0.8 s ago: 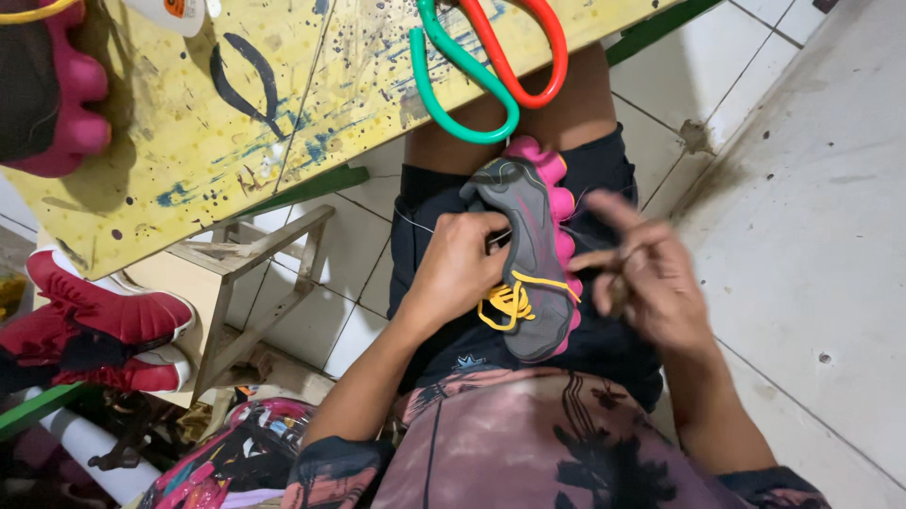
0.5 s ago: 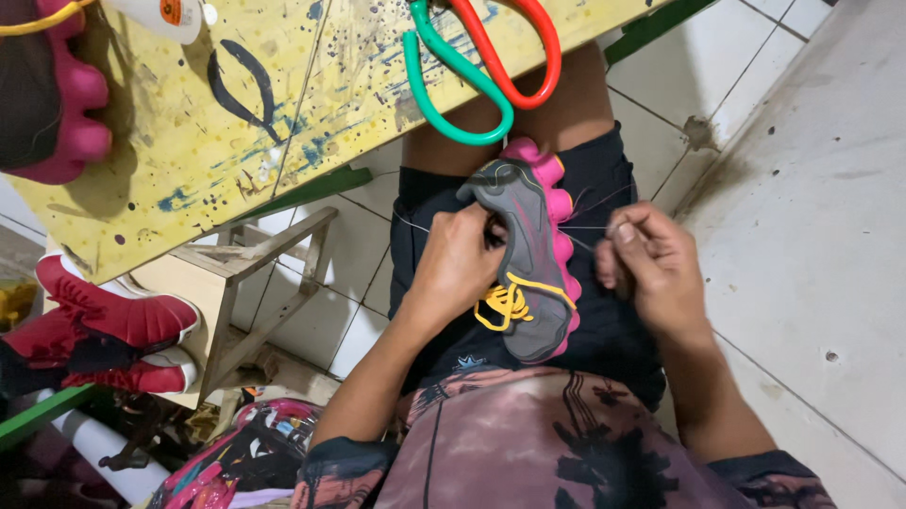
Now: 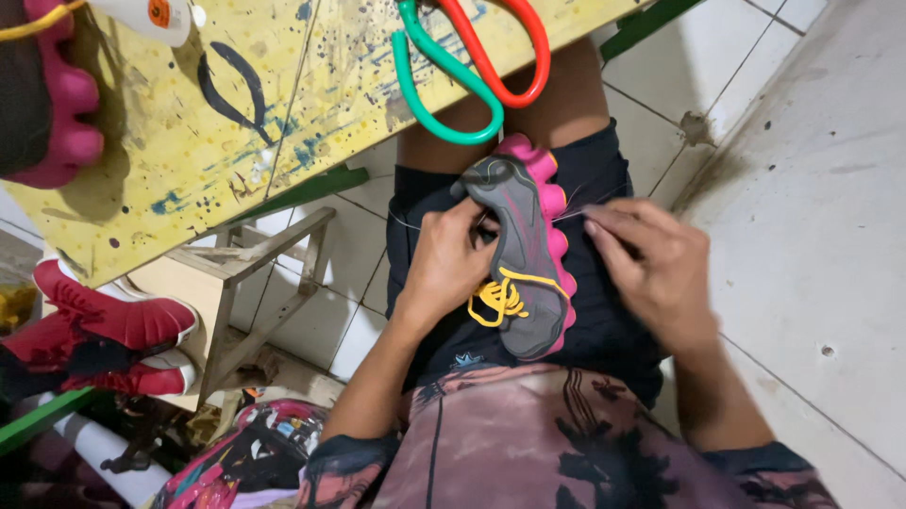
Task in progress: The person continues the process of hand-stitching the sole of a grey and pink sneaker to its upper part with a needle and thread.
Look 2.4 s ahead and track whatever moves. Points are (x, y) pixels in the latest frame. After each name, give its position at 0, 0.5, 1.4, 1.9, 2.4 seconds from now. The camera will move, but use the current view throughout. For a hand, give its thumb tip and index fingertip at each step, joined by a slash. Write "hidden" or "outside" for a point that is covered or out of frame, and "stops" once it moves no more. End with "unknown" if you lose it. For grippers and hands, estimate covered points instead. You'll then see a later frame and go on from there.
stitching thread: (571, 215) (580, 236) hidden hidden hidden
stitching needle (awl): (484, 231) (481, 228) (456, 239) (483, 225) (486, 224)
left hand: (515, 233)/(498, 232) (492, 239)/(484, 233) (399, 230)/(402, 238) (497, 235)/(502, 242) (507, 234)/(512, 255)
right hand: (585, 225)/(578, 214) (607, 268)/(598, 281) (541, 261)/(573, 258) (546, 259)/(565, 214) (545, 258)/(565, 237)

